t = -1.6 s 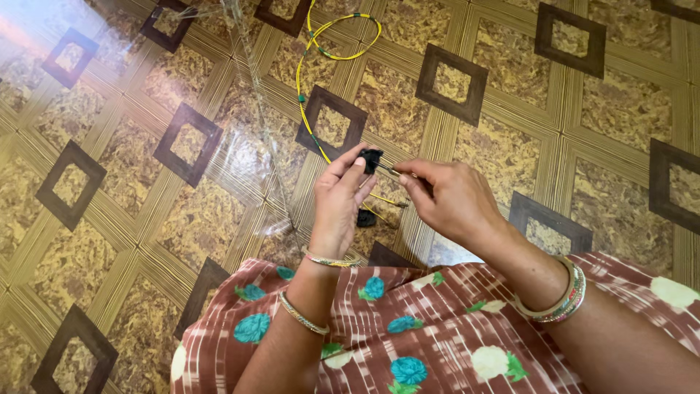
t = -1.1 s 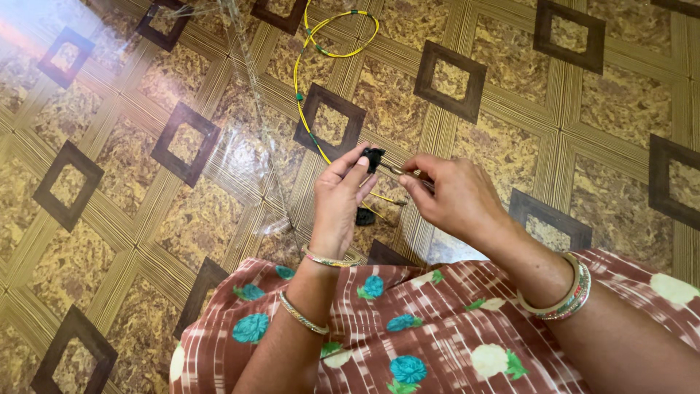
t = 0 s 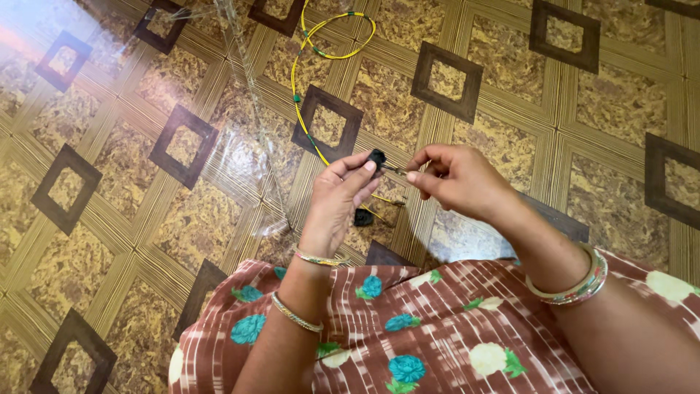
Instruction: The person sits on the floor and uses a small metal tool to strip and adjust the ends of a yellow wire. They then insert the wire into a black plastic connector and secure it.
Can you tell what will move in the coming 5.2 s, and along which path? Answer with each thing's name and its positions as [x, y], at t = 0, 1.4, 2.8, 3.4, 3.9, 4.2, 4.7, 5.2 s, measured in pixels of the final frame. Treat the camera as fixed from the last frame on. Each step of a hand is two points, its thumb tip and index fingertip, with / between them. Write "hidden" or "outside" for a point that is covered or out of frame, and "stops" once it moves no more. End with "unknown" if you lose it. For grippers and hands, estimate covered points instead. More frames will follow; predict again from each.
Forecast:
black plastic plug piece: [376, 159] [359, 151] [388, 175] [393, 183] [384, 185] [383, 184] [370, 157] [372, 137]
small tester screwdriver: [409, 174] [417, 160] [402, 163] [408, 163] [393, 161] [392, 160] [427, 126] [385, 126]
left hand: [368, 167]/[370, 156] [356, 158]/[360, 154] [380, 160]/[384, 162] [383, 171]/[380, 171] [372, 160]/[379, 168] [372, 160]/[381, 167] [367, 159]/[365, 152] [369, 149]/[358, 128]
right hand: [408, 178]/[410, 176] [413, 171]/[410, 157] [395, 178]/[395, 171] [395, 167]/[398, 172] [385, 175]/[390, 173] [387, 177]/[394, 175] [414, 140]/[411, 147] [374, 144]/[376, 144]

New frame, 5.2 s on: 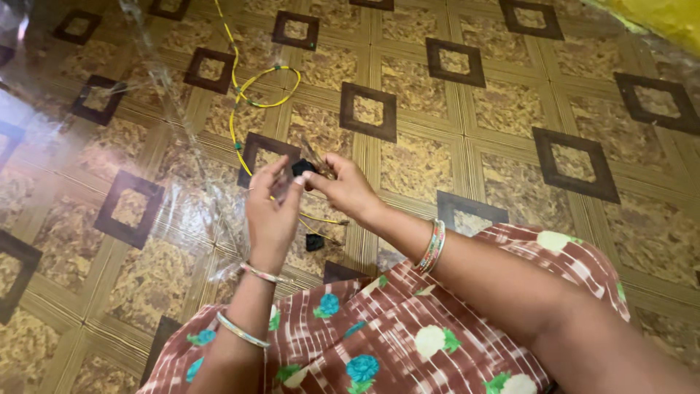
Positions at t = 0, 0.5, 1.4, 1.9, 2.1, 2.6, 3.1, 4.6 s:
black plastic plug piece: [303, 169] [318, 192] [305, 193] [298, 193] [292, 195] [289, 198] [287, 200] [274, 192]
small tester screwdriver: [315, 156] [314, 166] [289, 195] [286, 186] [284, 186] [279, 187] [274, 187] [291, 182]
left hand: [301, 180]/[288, 162] [312, 186]/[313, 171] [371, 242]/[394, 200] [290, 187]/[300, 188] [285, 185]/[296, 186] [279, 181]/[291, 182] [285, 185]/[286, 191] [262, 189]/[275, 181]
right hand: [307, 174]/[310, 174] [315, 185]/[313, 188] [295, 207]/[304, 197] [291, 200]/[292, 194] [291, 214]/[292, 199] [286, 246]/[236, 212] [280, 322]/[228, 286] [308, 190]/[309, 173]

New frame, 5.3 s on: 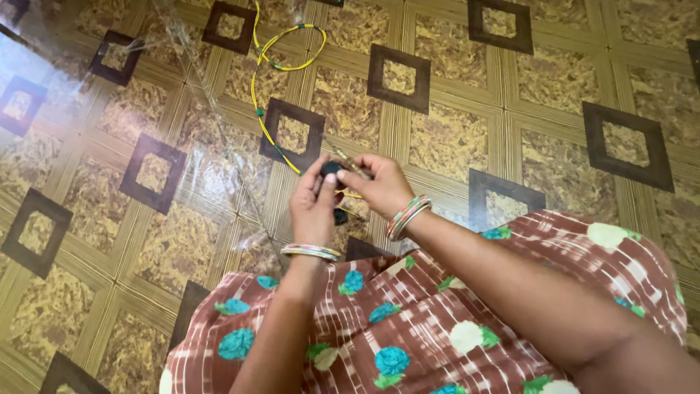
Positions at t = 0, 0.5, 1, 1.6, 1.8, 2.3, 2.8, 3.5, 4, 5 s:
black plastic plug piece: [331, 171] [337, 179] [336, 179] [331, 180] [338, 185] [329, 183] [338, 178] [312, 161] [318, 159] [325, 168]
small tester screwdriver: [346, 160] [347, 159] [342, 151] [330, 154] [328, 151] [327, 155] [334, 161] [358, 182] [358, 187] [359, 204]
left hand: [331, 175]/[325, 155] [324, 168]/[324, 168] [322, 162]/[325, 167] [314, 158]/[322, 167] [321, 161]/[327, 166] [314, 157]/[322, 166] [325, 164]/[328, 167] [300, 161]/[301, 158] [312, 167]/[304, 155] [304, 150]/[314, 171]
right hand: [339, 175]/[341, 172] [336, 170]/[338, 167] [333, 162]/[335, 163] [334, 170]/[339, 169] [335, 166]/[340, 168] [332, 170]/[342, 175] [337, 160]/[341, 163] [372, 180]/[375, 172] [332, 159]/[329, 158] [317, 171]/[334, 174]

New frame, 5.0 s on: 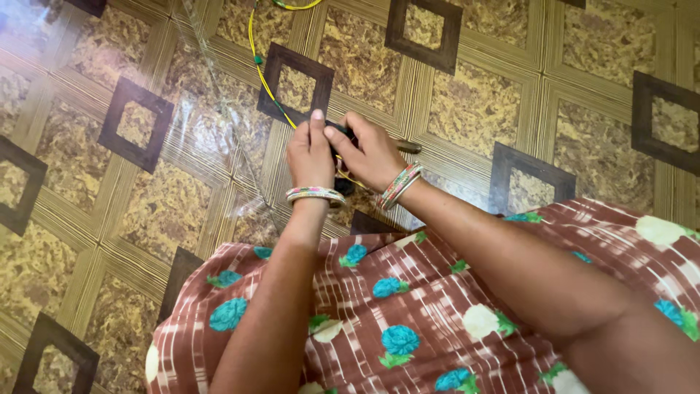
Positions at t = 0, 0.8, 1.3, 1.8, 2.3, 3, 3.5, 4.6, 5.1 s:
black plastic plug piece: [338, 132] [362, 144] [334, 130] [319, 150] [323, 158] [324, 162] [332, 166] [343, 160] [343, 160]
left hand: [318, 113]/[327, 136] [353, 136]/[349, 121] [344, 143]/[325, 124] [316, 149]/[318, 153] [315, 158]/[310, 153] [318, 163]/[312, 154] [325, 169]/[321, 163] [330, 159]/[329, 154] [336, 187]/[339, 176]
right hand: [331, 134]/[347, 139] [357, 133]/[364, 152] [363, 117]/[362, 133] [363, 145]/[369, 147] [366, 195]/[368, 168] [373, 166]/[365, 152] [377, 129]/[373, 123] stops

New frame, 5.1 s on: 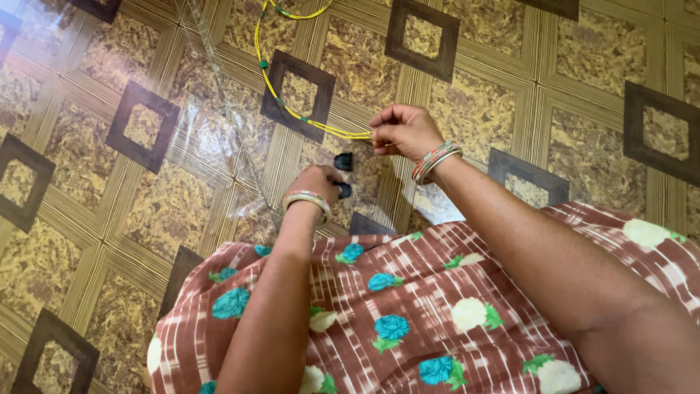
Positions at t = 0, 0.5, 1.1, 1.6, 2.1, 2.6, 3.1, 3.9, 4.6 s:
yellow wire with green tape: [264, 63] [262, 64] [260, 62] [260, 61] [261, 63] [261, 63] [270, 71] [288, 84] [288, 84]
left hand: [337, 189]/[340, 179] [338, 145]/[339, 146] [333, 139]/[328, 138] [347, 141]/[345, 140] [344, 140]/[343, 142] [343, 136]/[345, 146] [352, 144]/[352, 142] [357, 166]/[355, 162] [353, 162]/[348, 160]
right hand: [378, 132]/[375, 125] [370, 147]/[365, 141] [363, 148]/[367, 148] [361, 147]/[360, 153] [366, 129]/[367, 150] [363, 140]/[362, 142] [371, 135]/[365, 139] [371, 156]/[367, 158] [366, 164]/[367, 169]

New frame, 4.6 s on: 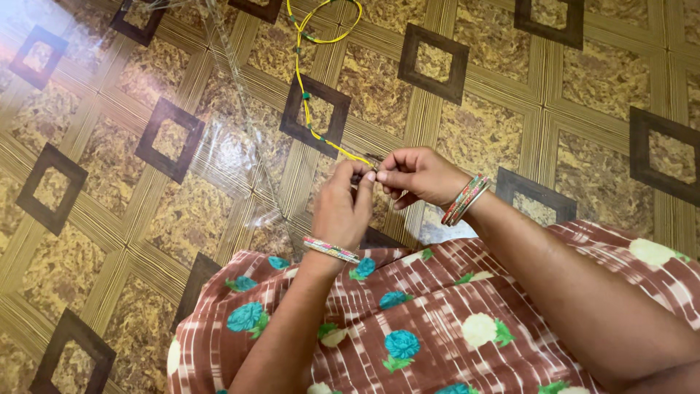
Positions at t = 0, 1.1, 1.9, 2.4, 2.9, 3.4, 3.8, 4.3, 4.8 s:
left hand: [369, 174]/[364, 172] [361, 168]/[367, 181] [360, 166]/[368, 171] [364, 165]/[369, 169] [352, 162]/[343, 166] [354, 166]/[358, 155] [353, 161]/[350, 154] stops
right hand: [381, 175]/[382, 180] [375, 175]/[381, 174] [381, 162]/[383, 167] [379, 167]/[384, 168] [387, 153]/[386, 161] [394, 145]/[392, 152] [393, 156]/[388, 147] [391, 164]/[395, 157] [380, 185]/[380, 179]

